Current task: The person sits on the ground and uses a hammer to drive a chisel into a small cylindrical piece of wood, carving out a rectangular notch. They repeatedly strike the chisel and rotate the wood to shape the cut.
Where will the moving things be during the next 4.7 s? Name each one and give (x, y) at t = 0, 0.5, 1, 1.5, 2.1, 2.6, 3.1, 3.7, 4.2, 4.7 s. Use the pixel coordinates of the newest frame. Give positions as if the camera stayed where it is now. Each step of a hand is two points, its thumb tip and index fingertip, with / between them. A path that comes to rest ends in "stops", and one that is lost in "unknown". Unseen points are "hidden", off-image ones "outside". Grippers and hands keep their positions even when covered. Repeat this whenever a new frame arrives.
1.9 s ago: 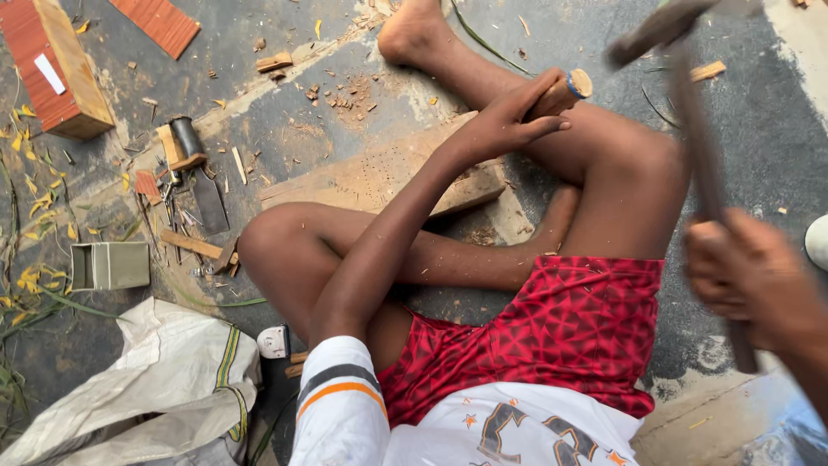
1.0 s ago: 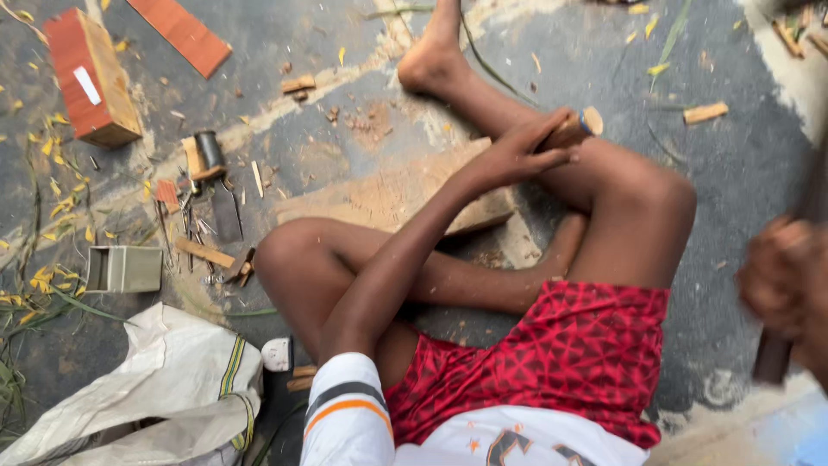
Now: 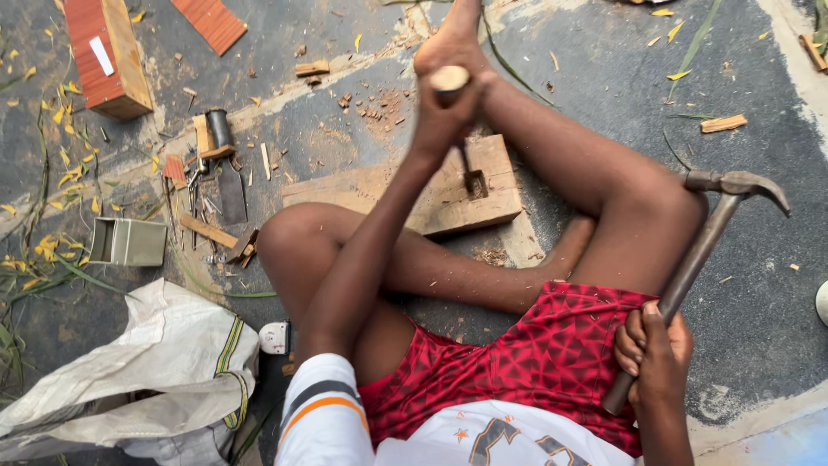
claw hammer with metal handle: (692, 265) (683, 259) (672, 261) (678, 263) (692, 265) (555, 269) (553, 261) (564, 223) (566, 207) (586, 200)
chisel with round wooden handle: (459, 133) (462, 141) (464, 152) (479, 166) (481, 172) (481, 164) (465, 163) (470, 147) stops
left hand: (494, 82)/(478, 73) (492, 91)/(474, 111) (519, 111)/(491, 102) (531, 141)/(497, 146) (531, 151)/(499, 155) (526, 149)/(503, 142) (508, 125)/(492, 135) (521, 122)/(505, 111) (522, 122)/(500, 119) (520, 115)/(498, 116)
right hand: (649, 306)/(650, 320) (644, 299)/(644, 313) (639, 298)/(638, 312) (642, 298)/(643, 311) (655, 318)/(640, 334) (561, 330)/(549, 336) (563, 312)/(548, 324) (584, 275)/(563, 288) (593, 272)/(575, 294) (602, 249)/(585, 271)

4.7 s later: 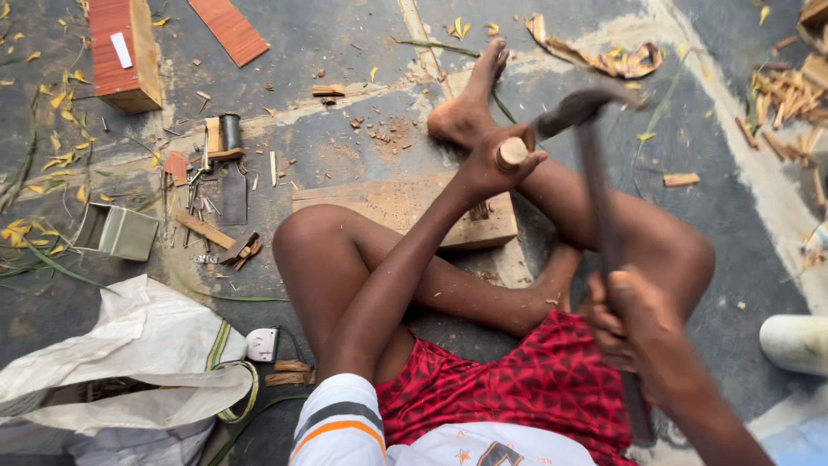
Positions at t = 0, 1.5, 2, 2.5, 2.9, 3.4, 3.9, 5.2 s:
claw hammer with metal handle: (605, 233) (618, 312) (616, 306) (616, 306) (681, 218) (578, 84) hidden (723, 128)
chisel with round wooden handle: (497, 179) (475, 157) (477, 156) (486, 156) (491, 159) (488, 152) (488, 146) (493, 144)
left hand: (546, 155)/(525, 154) (495, 101)/(494, 101) (495, 101)/(495, 102) (515, 105)/(513, 105) (533, 111)/(523, 116) (529, 106)/(518, 96) stops
right hand: (618, 276)/(599, 296) (595, 337)/(596, 347) (595, 333)/(598, 346) (597, 331)/(598, 345) (643, 272)/(643, 289) (609, 116)/(623, 115) (657, 50)/(668, 68) (608, 68)/(619, 74)

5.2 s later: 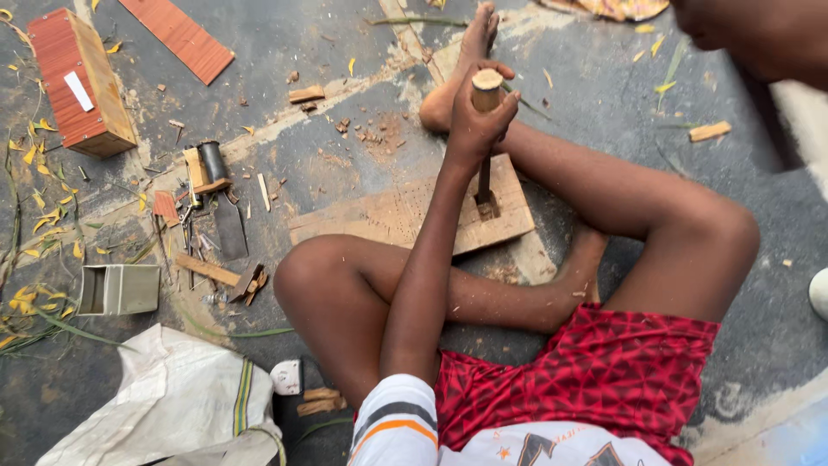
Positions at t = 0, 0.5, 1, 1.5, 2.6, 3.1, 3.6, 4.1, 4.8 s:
claw hammer with metal handle: (757, 104) (690, 99) (579, 61) (564, 22) (555, 45) (738, 165) (694, 231) (567, 55) (577, 57)
chisel with round wooden handle: (485, 140) (482, 140) (480, 145) (480, 145) (472, 142) (506, 193) (475, 168) (478, 154) (484, 150)
left hand: (517, 96)/(506, 79) (519, 98)/(508, 82) (516, 99)/(507, 83) (512, 102)/(504, 87) (508, 108)/(519, 98) (553, 176)/(535, 185) (507, 116)/(487, 43) (511, 107)/(498, 118) (515, 112)/(485, 63)
right hand: (612, 42)/(625, 45) (629, 51)/(643, 52) (618, 73)/(635, 70) (605, 58)/(624, 60) (604, 61)/(626, 51) (716, 198)/(729, 212) (683, 256)/(685, 261) (573, 94)/(597, 84) (514, 105)/(538, 98)

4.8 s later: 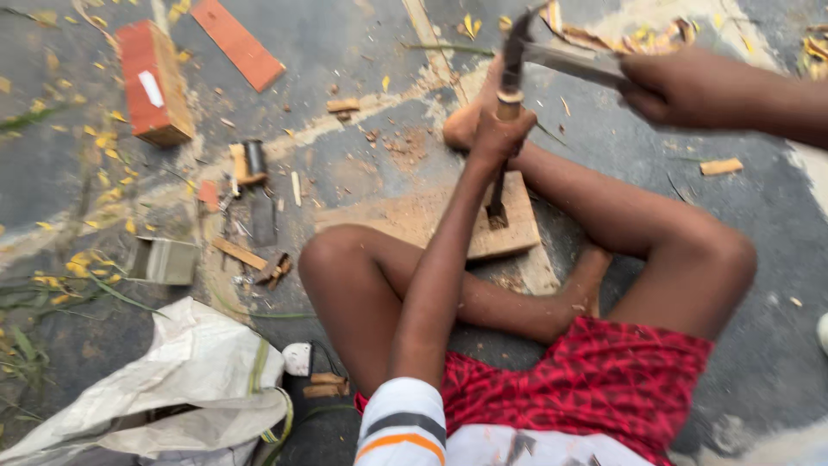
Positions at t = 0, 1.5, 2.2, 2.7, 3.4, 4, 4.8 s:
claw hammer with metal handle: (589, 69) (694, 323) (666, 291) (645, 280) (763, 367) (743, 318) (715, 245)
chisel with round wooden handle: (502, 153) (528, 264) (507, 202) (504, 191) (507, 193) (499, 189) (513, 173)
left hand: (533, 119)/(510, 75) (555, 285)/(554, 270) (544, 180)/(518, 200) (537, 162)/(518, 181) (542, 183)/(529, 185) (538, 184)/(527, 181) (554, 161)/(539, 152)
right hand: (531, 108)/(552, 104) (677, 336)/(677, 336) (655, 313)/(647, 300) (634, 312)/(623, 300) (788, 326)/(753, 324) (601, 284)/(599, 288) (659, 283)/(655, 284)

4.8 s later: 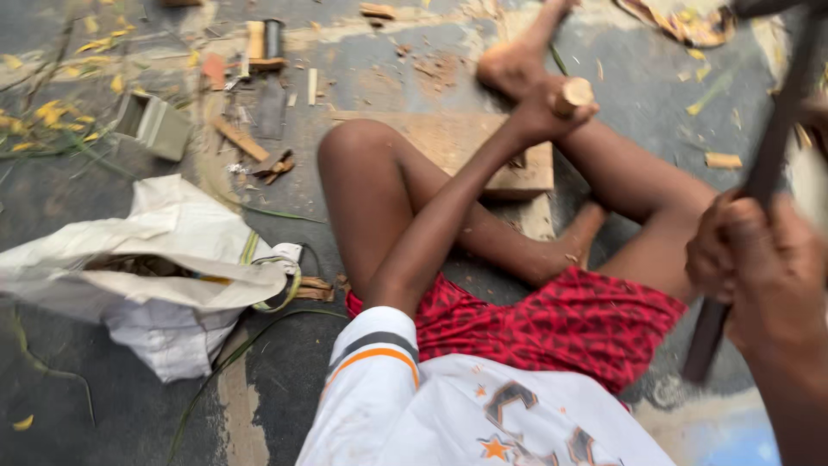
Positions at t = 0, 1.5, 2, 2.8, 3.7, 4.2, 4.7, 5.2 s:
claw hammer with metal handle: (761, 175) (632, 267) (627, 282) (608, 298) (598, 296) (703, 233) (692, 147) (743, 250)
chisel with round wooden handle: (549, 120) (560, 173) (551, 192) (551, 114) (548, 105) (556, 112) (558, 113) (561, 107)
left hand: (593, 112)/(579, 101) (594, 145)/(598, 137) (593, 182)/(584, 182) (586, 60)/(599, 68) (578, 81)/(567, 13) (606, 104)/(599, 88) (605, 120)/(599, 98) (608, 115)/(601, 88)
right hand: (698, 210)/(692, 214) (623, 273)/(616, 287) (615, 287)/(613, 301) (598, 298)/(601, 311) (587, 298)/(592, 309) (677, 269)/(658, 278) (665, 198)/(641, 213) (670, 182)/(651, 204)

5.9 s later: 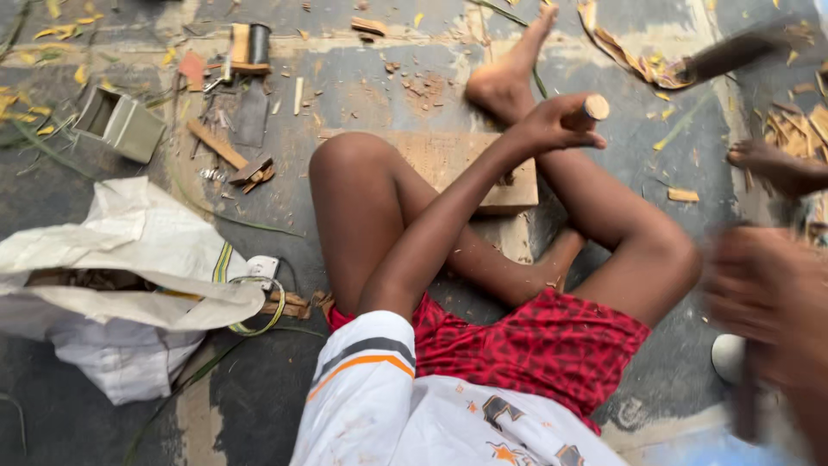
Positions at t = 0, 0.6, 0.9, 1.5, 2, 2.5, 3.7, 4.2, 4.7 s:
claw hammer with metal handle: (737, 220) (684, 219) (663, 219) (640, 279) (627, 263) (595, 270) (600, 296) (593, 302) (618, 281)
chisel with round wooden handle: (559, 135) (548, 142) (556, 130) (541, 134) (564, 142) (588, 120) (550, 115) (548, 133) (547, 144)
left hand: (601, 140)/(601, 111) (592, 150)/(593, 123) (602, 140)/(604, 95) (581, 97)/(589, 87) (608, 100)/(583, 130) (620, 96)/(615, 111) (571, 109)/(554, 43) (563, 131)/(554, 54) (577, 139)/(585, 89)
right hand: (683, 208)/(659, 234) (670, 232)/(649, 260) (670, 249)/(648, 280) (645, 285)/(624, 302) (629, 273)/(607, 289) (599, 283)/(581, 298) (602, 297)/(589, 310) (593, 305)/(580, 320) (624, 292)/(602, 308)

